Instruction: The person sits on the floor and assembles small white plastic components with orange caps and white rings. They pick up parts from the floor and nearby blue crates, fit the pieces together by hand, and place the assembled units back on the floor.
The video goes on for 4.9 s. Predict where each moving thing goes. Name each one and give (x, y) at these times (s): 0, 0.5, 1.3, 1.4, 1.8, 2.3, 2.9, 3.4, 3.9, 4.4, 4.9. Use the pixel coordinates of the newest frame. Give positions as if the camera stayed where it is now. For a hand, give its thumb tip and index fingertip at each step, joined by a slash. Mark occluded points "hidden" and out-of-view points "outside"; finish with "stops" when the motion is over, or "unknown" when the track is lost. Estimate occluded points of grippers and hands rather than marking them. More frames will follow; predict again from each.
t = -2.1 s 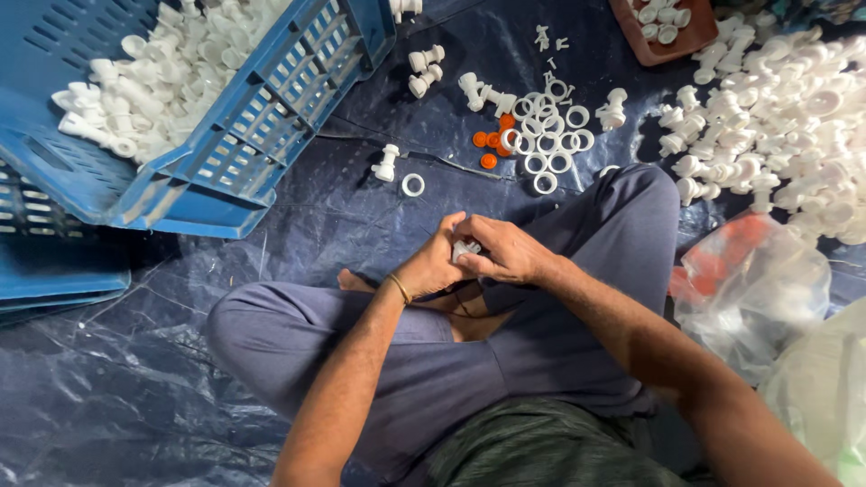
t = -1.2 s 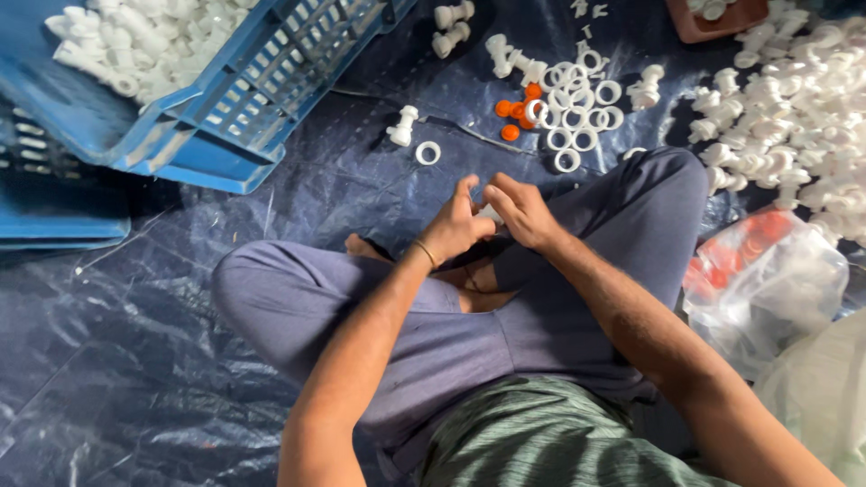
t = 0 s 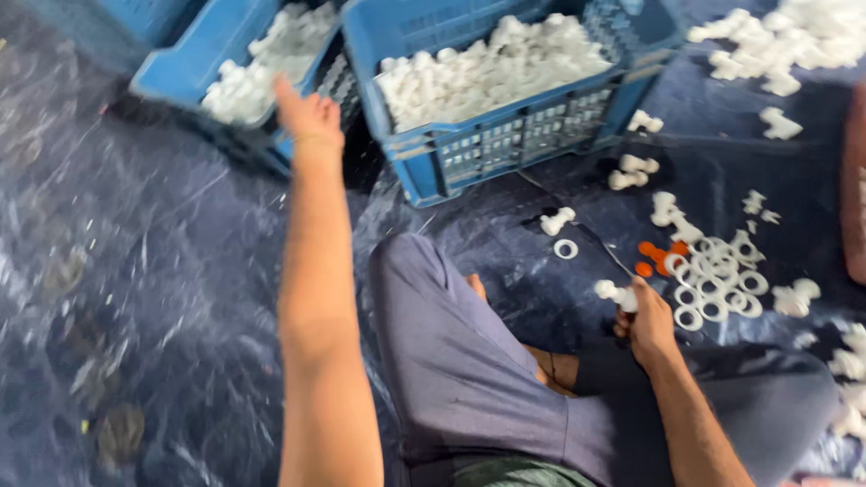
white plastic tap assembly: (616, 294) (630, 295) (750, 381) (756, 400) (774, 458) hidden hidden hidden hidden hidden hidden
white plastic tap body: (556, 221) (556, 221) (556, 221) (556, 221) (556, 221) (556, 221) (556, 221) (565, 238) (564, 214) (625, 278) (636, 261)
orange cap: hidden hidden hidden hidden hidden hidden hidden hidden (695, 223) (643, 278) (653, 274)
left hand: (280, 56)/(307, 69) (485, 125)/(508, 134) (604, 335)/(602, 290) (586, 329)/(582, 304) (603, 371)/(614, 347) (602, 430)/(621, 407) (578, 249)/(586, 240) (564, 235)/(568, 224) (569, 229)/(570, 215) (633, 295)/(631, 271) (634, 277)/(639, 252)
right hand: (641, 279)/(627, 293) (656, 288)/(643, 297) (801, 430)/(785, 409) outside (830, 486)/(804, 471) outside (692, 265)/(705, 259) (653, 269)/(657, 252) (695, 234)/(699, 234) (649, 285)/(656, 282) (656, 278)/(661, 277)

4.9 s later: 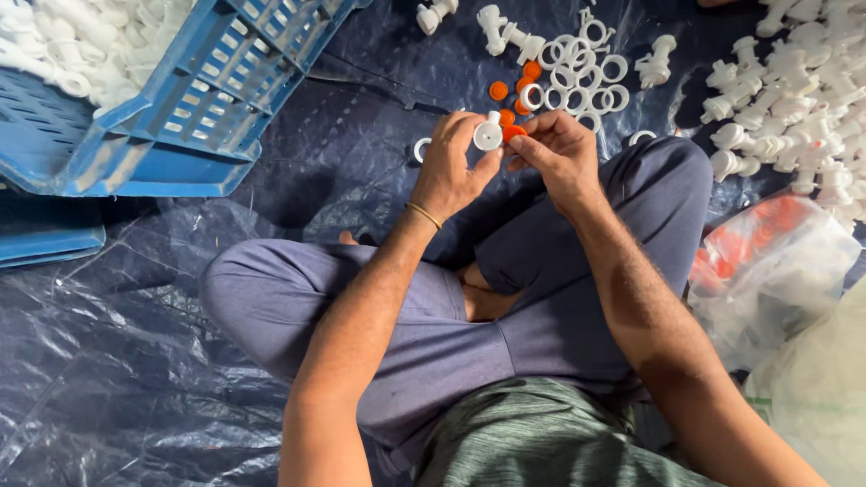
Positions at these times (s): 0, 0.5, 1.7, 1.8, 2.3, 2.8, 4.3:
white plastic tap body: (489, 133) (492, 153) (460, 123) (445, 118) (442, 121) (443, 107) (456, 125)
orange cap: (514, 134) (501, 150) (454, 112) (443, 106) (444, 116) (443, 103) (460, 121)
left hand: (496, 150)/(487, 119) (494, 165)/(494, 134) (474, 128)/(466, 102) (467, 113)/(458, 98) (466, 115)/(458, 112) (461, 105)/(450, 89) (478, 130)/(469, 107)
right hand: (518, 137)/(523, 131) (514, 156)/(516, 147) (587, 89)/(589, 77) (616, 69)/(621, 60) (546, 62)/(545, 54) (501, 102)/(502, 85) (636, 64)/(644, 51)

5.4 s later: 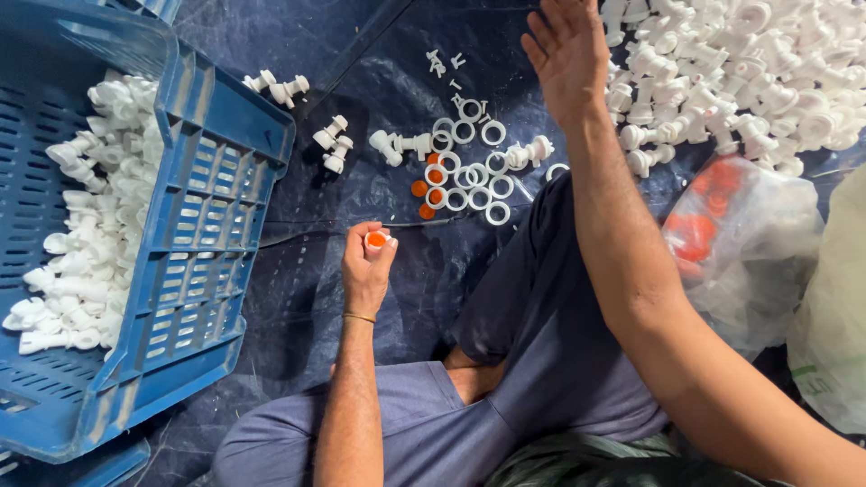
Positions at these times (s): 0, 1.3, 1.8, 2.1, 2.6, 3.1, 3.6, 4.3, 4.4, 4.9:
white plastic tap body: (376, 242) (335, 244) (330, 262) (327, 274) stops
orange cap: (376, 239) (336, 241) hidden hidden hidden hidden (348, 272) stops
pair of white plastic taps: (399, 145) (399, 145) (385, 130) (425, 115) (476, 107) (531, 99) stops
bunch of white rings and orange caps: (463, 172) (463, 172) (463, 172) (463, 172) (463, 172) (478, 166) (519, 146) (516, 166) stops
small white knob: hidden hidden hidden hidden hidden hidden hidden (410, 167) (410, 167) (394, 193)
left hand: (393, 241)/(381, 228) (354, 244)/(339, 228) (375, 240)/(360, 227) (383, 263)/(379, 245) (387, 250)/(387, 242) (392, 245)/(392, 235) (401, 245)/(402, 238) (406, 229)/(392, 212) (414, 214)/(400, 192) (389, 189)/(391, 180)
right hand: outside (470, 87)/(470, 93) (398, 160)/(385, 139) (438, 127)/(421, 110) (506, 113)/(510, 86) (417, 204)/(404, 165) (497, 158)/(492, 121) (457, 95)/(455, 88) (461, 98)/(459, 92) (415, 167)/(413, 165)

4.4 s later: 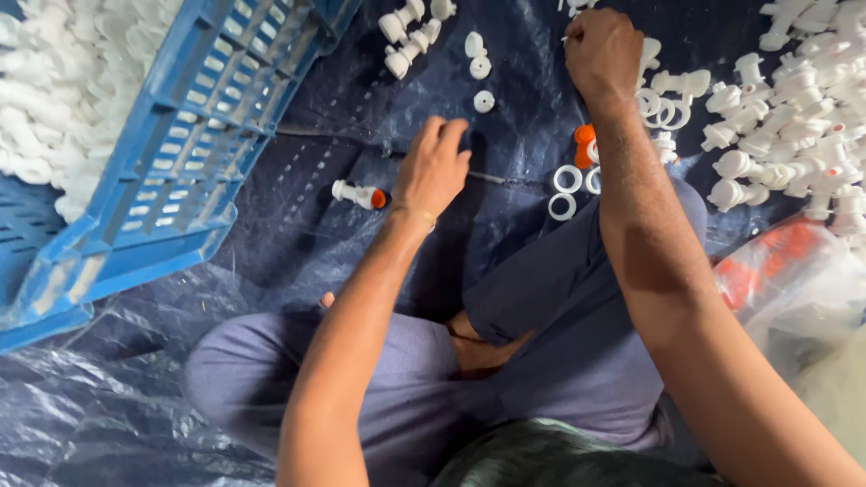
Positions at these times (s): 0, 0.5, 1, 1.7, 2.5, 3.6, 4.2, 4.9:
small white knob: (484, 100) (456, 124) (455, 122) (443, 121) (415, 126) (439, 84) stops
small white knob: (480, 66) (480, 66) (480, 66) (480, 66) (480, 66) (454, 108) (390, 124) (392, 123)
small white knob: (474, 45) (474, 45) (474, 45) (474, 45) (474, 45) (474, 45) (474, 45) (438, 126)
left hand: (466, 156)/(461, 126) (452, 118)/(455, 107) (446, 117)/(455, 107) (434, 117)/(435, 102) (418, 129)/(418, 116) (442, 111)/(449, 110) (402, 124)/(383, 114) (433, 135)/(425, 115)
right hand: (569, 36)/(568, 28) (495, 105)/(492, 100) (467, 116)/(463, 114) (443, 124)/(440, 116) (568, 44)/(566, 28) (458, 95)/(461, 89) (566, 37)/(579, 24) (450, 109)/(447, 108)

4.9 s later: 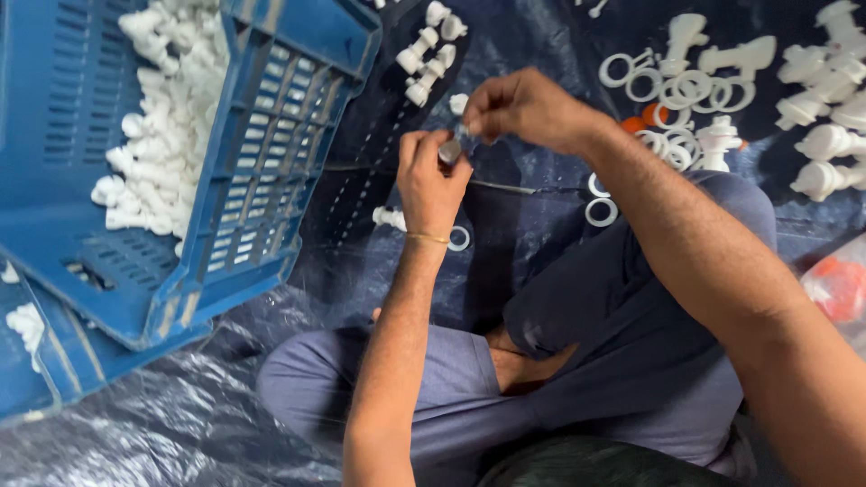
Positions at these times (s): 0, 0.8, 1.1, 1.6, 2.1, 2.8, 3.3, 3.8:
small white knob: (449, 152) (468, 152) (478, 147) (496, 140) stops
small white knob: hidden hidden hidden hidden (463, 171) (482, 145) (471, 153) hidden
left hand: (460, 152)/(449, 135) (483, 152)/(472, 133) (476, 140)/(461, 121) (459, 31)/(461, 6) (466, 168)/(466, 153) (499, 145)/(487, 124) (479, 158)/(474, 135) (470, 94)/(458, 72)
right hand: (471, 127)/(468, 125) (479, 135)/(488, 124) (553, 70)/(562, 60) (598, 21)/(605, 4) (606, 25)/(602, 15) (496, 140)/(490, 136) (519, 75)/(522, 65) (584, 6)/outside

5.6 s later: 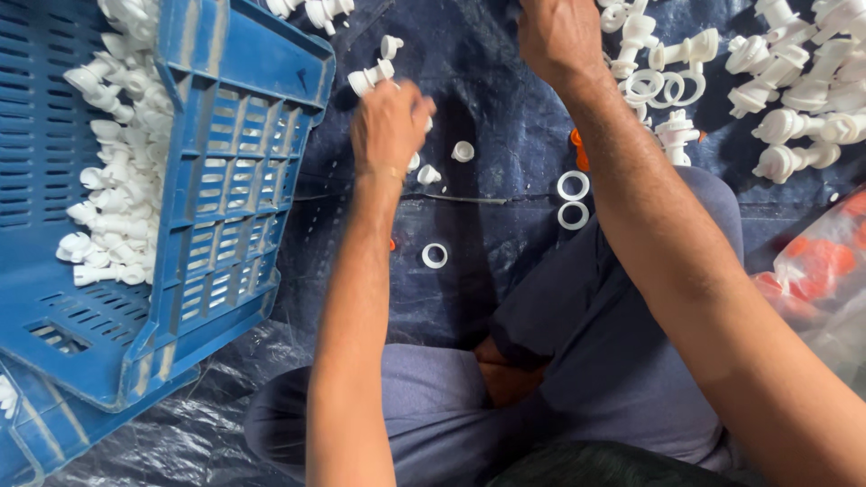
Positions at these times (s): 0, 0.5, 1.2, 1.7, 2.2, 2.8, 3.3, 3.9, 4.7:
small white knob: (391, 46) (407, 59) (418, 155) (403, 154) (387, 164) (370, 174) stops
small white knob: hidden hidden hidden hidden hidden (554, 35) (531, 60) (482, 107) (459, 139)
left hand: (432, 104)/(415, 100) (420, 67)/(405, 49) (443, 146)/(421, 139) (412, 156)/(404, 144) (383, 152)/(363, 144) (561, 43)/(555, 27) (547, 65)/(530, 37) (501, 99)/(491, 97) (581, 41)/(572, 17)

